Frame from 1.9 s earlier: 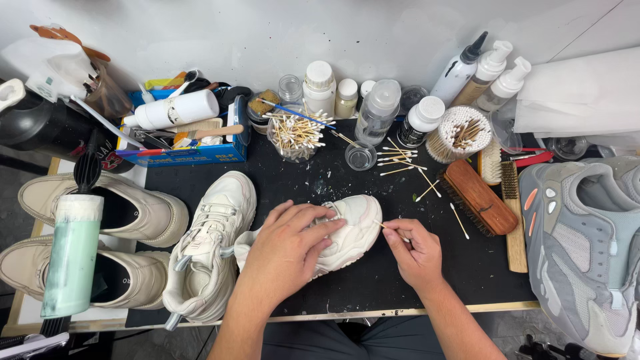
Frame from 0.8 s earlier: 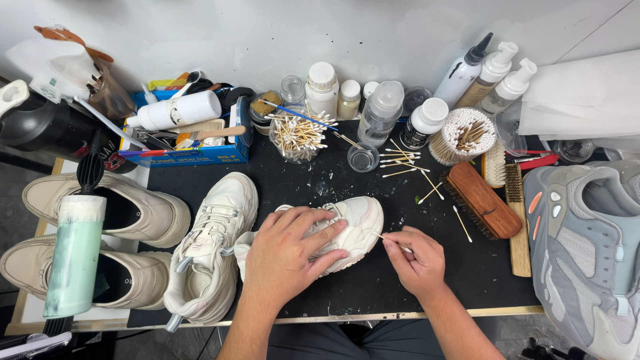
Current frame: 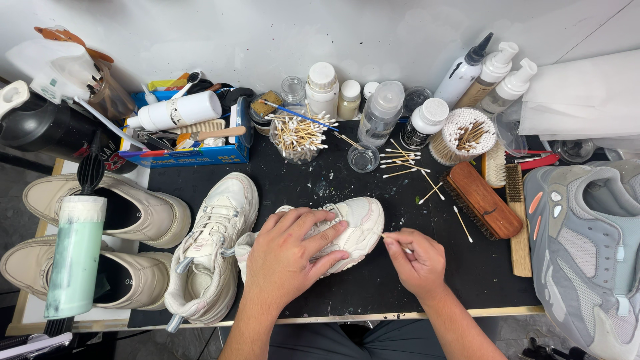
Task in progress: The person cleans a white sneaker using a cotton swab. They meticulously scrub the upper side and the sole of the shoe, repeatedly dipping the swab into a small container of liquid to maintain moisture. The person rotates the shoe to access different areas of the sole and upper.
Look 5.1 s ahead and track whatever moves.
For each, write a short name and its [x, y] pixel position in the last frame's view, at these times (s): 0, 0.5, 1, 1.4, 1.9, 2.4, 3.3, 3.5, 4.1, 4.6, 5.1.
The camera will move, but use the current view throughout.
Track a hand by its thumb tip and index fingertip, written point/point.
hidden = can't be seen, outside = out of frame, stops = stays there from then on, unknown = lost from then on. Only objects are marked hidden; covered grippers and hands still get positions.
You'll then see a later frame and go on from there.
cotton swab: [397, 244] [398, 239] [397, 242] [396, 244] [390, 179] [379, 161] [395, 236] [391, 242] [389, 250] stops
left hand: [346, 257]/[344, 225] [347, 259]/[344, 225] [346, 258]/[344, 226] [346, 259]/[343, 225] [347, 256]/[343, 224] [346, 255]/[343, 223] [344, 251]/[340, 218] [343, 251]/[340, 219] [336, 236]/[340, 218] stops
right hand: [388, 238]/[387, 236] [390, 235]/[390, 235] [387, 238]/[387, 238] [387, 238]/[387, 238] [389, 180]/[391, 175] [371, 159]/[376, 161] [385, 230]/[388, 226] [381, 236]/[384, 231] [376, 243]/[379, 238] stops

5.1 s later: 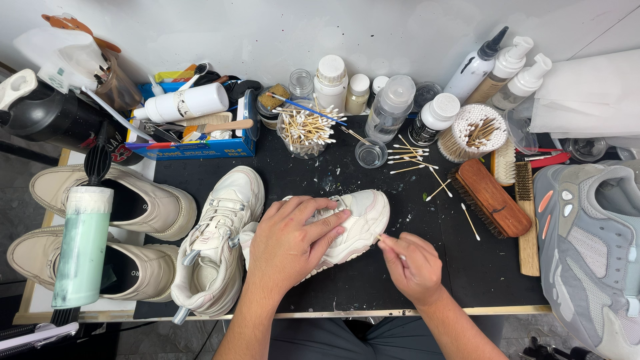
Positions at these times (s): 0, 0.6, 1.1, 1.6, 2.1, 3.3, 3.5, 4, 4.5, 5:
white sneaker with pink sole: [319, 233] [318, 234] [318, 234] [320, 235] [320, 234] [314, 240] [315, 239] [321, 245] [313, 241] [308, 241]
cotton swab: [393, 248] [394, 246] [394, 247] [402, 229] [383, 156] [373, 231] [382, 230] [398, 221] [383, 156] [377, 200]
left hand: [341, 232]/[349, 212] [341, 233]/[349, 214] [341, 234]/[349, 215] [343, 233]/[350, 214] [343, 236]/[350, 218] [335, 214]/[314, 204] [336, 217]/[328, 197] [337, 266]/[343, 205] [344, 243]/[324, 186] [344, 247]/[327, 188]
right hand: [381, 240]/[383, 237] [382, 238]/[387, 232] [382, 240]/[386, 236] [397, 225]/[398, 220] [376, 156]/[381, 154] [371, 233]/[371, 225] [384, 233]/[382, 225] [397, 218]/[394, 216] [378, 158]/[384, 157] [376, 199]/[375, 198]

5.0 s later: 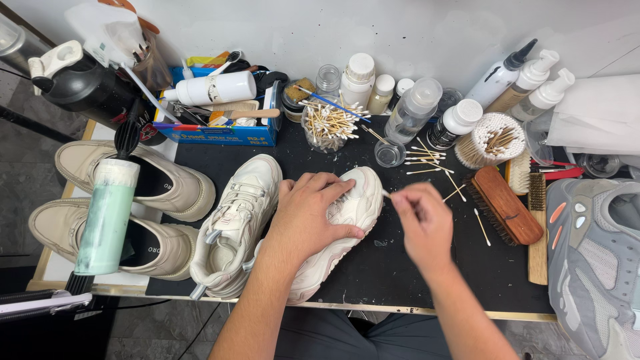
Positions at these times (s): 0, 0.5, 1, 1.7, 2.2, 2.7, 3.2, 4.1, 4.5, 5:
cotton swab: [398, 199] [391, 222] [386, 233] [386, 229] [387, 230] [384, 232] [376, 246] [378, 241] [377, 246] [387, 234]
left hand: [363, 241]/[351, 183] [360, 216]/[355, 188] stops
right hand: [397, 198]/[395, 198] [382, 221]/[383, 216] [378, 227]/[378, 222] [378, 226]/[379, 218] [381, 226]/[381, 219] [377, 228]/[378, 221] [367, 237]/[366, 232] [372, 234]/[371, 227] [369, 239]/[368, 232] [380, 225]/[380, 219]

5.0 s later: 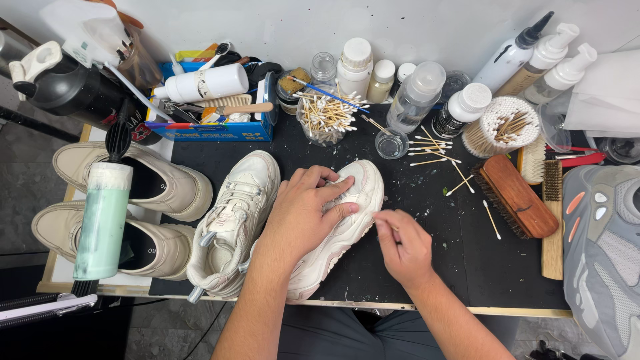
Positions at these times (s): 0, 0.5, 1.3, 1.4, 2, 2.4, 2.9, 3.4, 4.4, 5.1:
white sneaker with pink sole: [326, 227] [326, 228] [309, 252] [311, 257] [310, 259] [310, 261] [313, 245] [333, 233] stops
cotton swab: [387, 229] [384, 222] [421, 195] [423, 191] [410, 153] [409, 153] [412, 196] [425, 216] [421, 218] [421, 225]
left hand: [357, 212]/[352, 183] [356, 212]/[352, 185] [347, 274]/[320, 194] [348, 277]/[325, 198] [353, 271]/[331, 199] [366, 271]/[339, 207] [363, 262]/[345, 179] [380, 255]/[381, 180] [381, 257]/[391, 174] [382, 260]/[396, 177]
right hand: [380, 219]/[379, 213] [379, 219]/[377, 212] [418, 199]/[423, 194] [421, 191]/[427, 188] [399, 154]/[402, 149] [411, 154]/[413, 151] [407, 204]/[408, 195] [422, 216]/[424, 214] [413, 215]/[413, 216] [408, 220]/[408, 221]

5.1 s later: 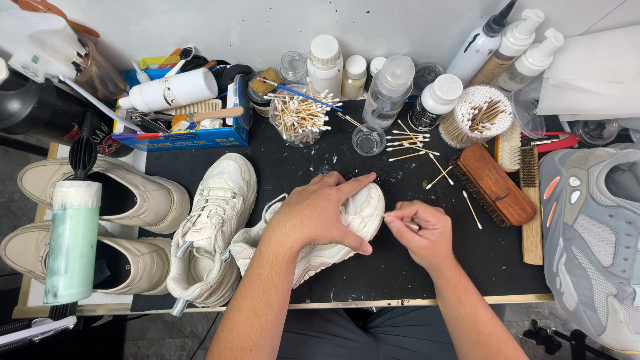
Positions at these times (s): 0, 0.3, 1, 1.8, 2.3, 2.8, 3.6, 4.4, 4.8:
right hand: [388, 218]/[388, 219] [387, 218]/[388, 221] [389, 213]/[391, 217] [387, 220]/[394, 228] [389, 219]/[395, 225] [389, 218]/[397, 227] [390, 215]/[397, 223] [388, 221]/[396, 229] [405, 219]/[404, 227]

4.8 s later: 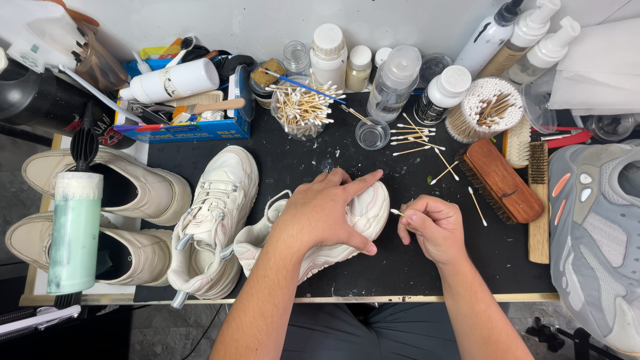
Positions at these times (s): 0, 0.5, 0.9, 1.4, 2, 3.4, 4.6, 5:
white sneaker with pink sole: [316, 228] [316, 234] [323, 247] [306, 254] [346, 278] [351, 279] [329, 232] [331, 226]
cotton swab: [405, 216] [416, 196] [355, 139] hidden hidden hidden hidden hidden
left hand: [367, 260]/[379, 171] [371, 262]/[382, 176] [376, 259]/[386, 189] [369, 258]/[344, 178] [341, 311]/[316, 238] [327, 343]/[324, 259] [308, 275]/[273, 218] [318, 273]/[294, 200]
right hand: [409, 215]/[408, 223] [419, 196]/[416, 198] [364, 147]/[362, 139] [409, 193]/[373, 155] [410, 247]/[388, 211] [400, 243]/[396, 222] [399, 229]/[399, 185] [396, 225]/[395, 186]

